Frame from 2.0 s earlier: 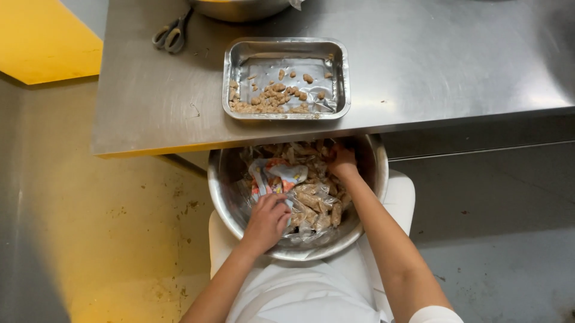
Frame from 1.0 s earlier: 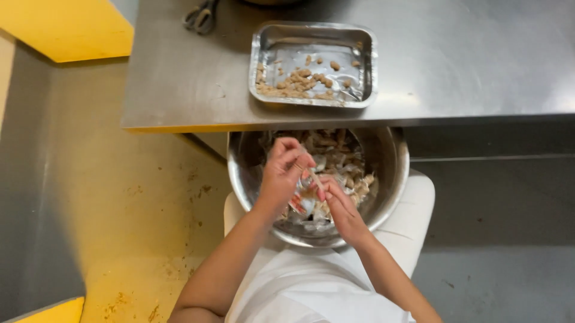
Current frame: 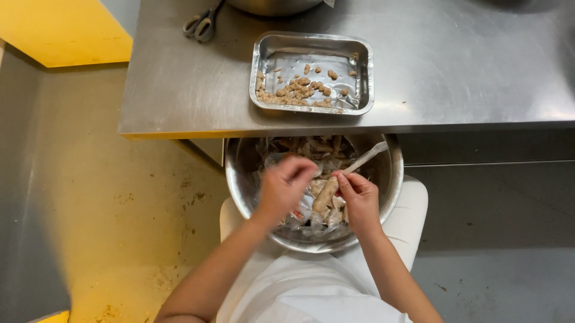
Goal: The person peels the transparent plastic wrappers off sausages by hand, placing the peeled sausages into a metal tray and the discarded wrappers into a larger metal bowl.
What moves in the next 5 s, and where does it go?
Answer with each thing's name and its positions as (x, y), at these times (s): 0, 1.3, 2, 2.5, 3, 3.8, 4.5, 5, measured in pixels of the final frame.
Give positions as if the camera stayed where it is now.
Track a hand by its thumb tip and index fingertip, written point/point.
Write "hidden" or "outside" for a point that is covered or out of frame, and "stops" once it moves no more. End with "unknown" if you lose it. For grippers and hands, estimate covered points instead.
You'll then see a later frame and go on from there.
light blue cartoon-print cloth: (301, 206) (301, 206) (301, 206) (301, 206) (301, 206) (301, 206) (301, 206) (317, 201)
plastic-wrapped sausage: (325, 195) (326, 209) (366, 202) (352, 194) (325, 213) (326, 214) (328, 216) (316, 209)
left hand: (318, 174)/(318, 170) (309, 178)/(319, 180) (321, 176)/(319, 169) (320, 184)/(309, 151) (323, 198)/(326, 207) (320, 206)/(319, 204) (324, 180)/(325, 178) (312, 189)/(313, 194)
right hand: (339, 174)/(336, 175) (324, 197)/(319, 202) (357, 197)/(352, 203) (344, 186)/(342, 193) (324, 213)/(322, 206) (326, 207)/(330, 199) (327, 195)/(320, 195) (322, 201)/(319, 203)

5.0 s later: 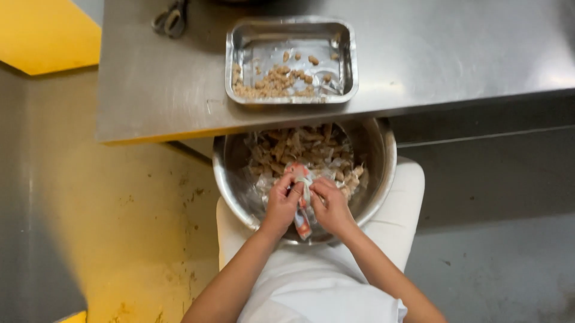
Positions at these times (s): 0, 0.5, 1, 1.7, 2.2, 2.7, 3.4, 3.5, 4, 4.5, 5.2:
light blue cartoon-print cloth: (301, 197) (288, 177) (289, 199) stops
plastic-wrapped sausage: (305, 203) (308, 185) hidden hidden hidden hidden hidden hidden hidden hidden hidden
plastic-wrapped sausage: hidden hidden (358, 173) (302, 211) (296, 206) (289, 218) (294, 208) (297, 206) (315, 207) (317, 216) (370, 213)
thin metal pin: (213, 103) (213, 103) (213, 103) (213, 103) (203, 130) (206, 129) hidden hidden hidden (206, 113) (206, 113)
left hand: (299, 182)/(300, 187) (314, 193)/(317, 172) (315, 136)/(311, 110) (274, 132)/(274, 135) (203, 134)/(195, 110) (188, 143)/(205, 122) (308, 185)/(307, 187) (311, 184)/(307, 187) (205, 99)/(209, 89) (304, 172)/(310, 174) (299, 159)/(297, 152)
right hand: (311, 193)/(308, 196) (350, 164)/(346, 151) (344, 148)/(335, 156) (317, 190)/(312, 201) (319, 177)/(315, 180) (322, 186)/(317, 190) (324, 168)/(317, 174) (325, 168)/(318, 176) (326, 174)/(320, 182) (318, 188)/(309, 191) (349, 191)/(345, 198)

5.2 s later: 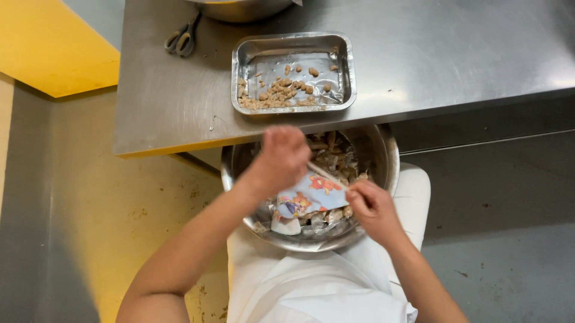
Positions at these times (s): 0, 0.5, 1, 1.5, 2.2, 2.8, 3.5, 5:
light blue cartoon-print cloth: (307, 197) (307, 197) (307, 197) (307, 197) (314, 188) (295, 187) (250, 181) (250, 181)
plastic-wrapped sausage: (358, 199) (329, 190) (308, 188) (314, 204) (324, 208) (291, 199) outside hidden
left hand: (301, 164)/(299, 157) (322, 186)/(319, 186) (314, 184)/(316, 177) (314, 206)/(312, 203) (311, 182)/(311, 174) (289, 182)/(292, 189) (288, 65)/(278, 14) (223, 139)/(217, 120)
right hand: (350, 193)/(347, 200) (328, 185)/(330, 190) (321, 194)/(322, 190) (316, 206)/(319, 201) (326, 197)/(320, 200) (306, 207)/(302, 211) (336, 164)/(331, 148) (323, 199)/(317, 204)

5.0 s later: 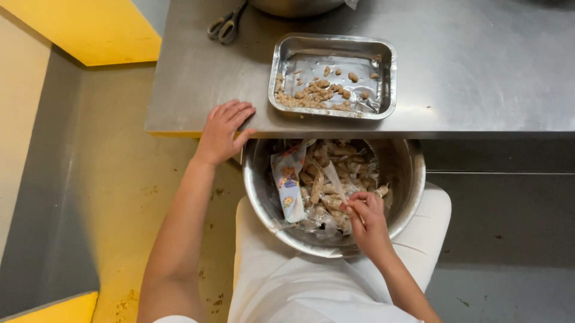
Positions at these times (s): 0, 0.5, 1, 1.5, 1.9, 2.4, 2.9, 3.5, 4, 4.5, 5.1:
light blue cartoon-print cloth: (288, 182) (288, 182) (288, 182) (288, 182) (288, 182) (288, 182) (288, 182) (295, 173) (313, 189) (284, 171) (284, 171)
plastic-wrapped sausage: (353, 214) (341, 197) (340, 192) (339, 197) (341, 201) (339, 211) (336, 218) (331, 222) (305, 213) hidden hidden
left hand: (256, 131)/(253, 111) (322, 170)/(334, 166) (276, 123)/(284, 114) (349, 186)/(343, 184) (340, 183)/(343, 190) (337, 201)/(335, 199) (330, 212)/(333, 206) (293, 197)/(293, 188) (295, 193)/(300, 200) (302, 187)/(313, 177) (348, 170)/(350, 154)
right hand: (347, 206)/(340, 210) (359, 179)/(353, 180) (353, 187)/(347, 188) (340, 191)/(340, 194) (345, 194)/(345, 190) (338, 198)/(336, 196) (335, 210)/(339, 203) (330, 202)/(324, 202) (308, 215)/(303, 214) (317, 174)/(324, 171) (347, 175)/(346, 175)

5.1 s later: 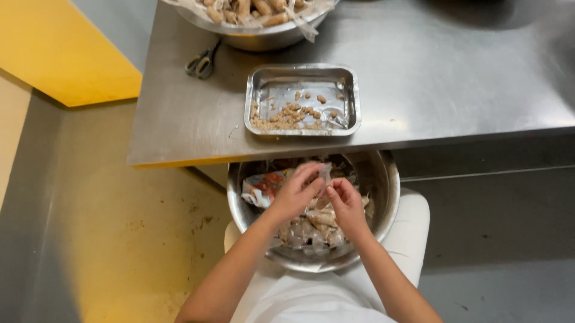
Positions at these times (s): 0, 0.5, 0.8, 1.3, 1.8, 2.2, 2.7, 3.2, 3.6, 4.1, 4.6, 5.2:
plastic-wrapped sausage: (323, 198) (319, 217) (309, 225) (319, 201) (323, 209) (319, 207) (327, 205) (332, 214) (311, 213) (319, 221) (318, 230) (318, 223)
thin metal pin: (233, 131) (233, 131) (233, 131) (234, 149) (231, 146) (229, 143) stops
left hand: (323, 183)/(323, 168) (320, 187)/(323, 201) (287, 173)/(291, 191) (228, 156)/(233, 153) (320, 201)/(311, 205) (305, 185)/(303, 192) (315, 177)/(312, 165) (331, 206)/(336, 215) (309, 193)/(313, 197) (315, 206)/(312, 207) (315, 223)/(315, 218) (312, 193)/(312, 189)
right hand: (324, 187)/(323, 188) (318, 216)/(314, 217) (313, 214)/(307, 222) (333, 195)/(328, 192) (331, 191)/(332, 191) (330, 192)/(326, 197) (327, 195)/(320, 203) (325, 200)/(324, 200) (319, 207)/(319, 203) (321, 206)/(319, 204) (318, 221)/(322, 213) (317, 205)/(312, 203)

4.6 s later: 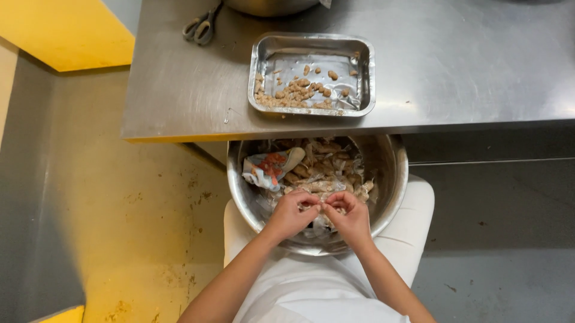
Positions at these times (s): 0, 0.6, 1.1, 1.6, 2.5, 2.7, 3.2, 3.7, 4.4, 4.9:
light blue cartoon-print cloth: (269, 169) (269, 169) (299, 173) (285, 193) (271, 192) stops
plastic-wrapped sausage: (322, 215) (322, 208) (304, 190) hidden hidden hidden hidden hidden hidden hidden
plastic-wrapped sausage: hidden hidden hidden (322, 197) (357, 195) (346, 201) (352, 198) (328, 209) (330, 186) (335, 184)
thin metal pin: (227, 115) (227, 115) (227, 115) (227, 115) (227, 115) (227, 115) (227, 115) (227, 115) (267, 145) (250, 131)
left hand: (319, 208)/(319, 202) (317, 177)/(318, 172) (310, 193)/(310, 182) (267, 187)/(267, 163) (353, 195)/(344, 194) (346, 165)/(349, 168) (353, 182)/(361, 182) (313, 160)/(319, 167) (254, 143)/(264, 141) (330, 172)/(341, 176)
right hand: (322, 206)/(327, 198) (322, 189)/(317, 187) (312, 193)/(309, 194) (321, 189)/(313, 190) (356, 182)/(361, 167) (347, 186)/(338, 184) (337, 195)/(325, 192) (331, 197)/(323, 209) (349, 173)/(343, 171) (347, 169)/(341, 168)

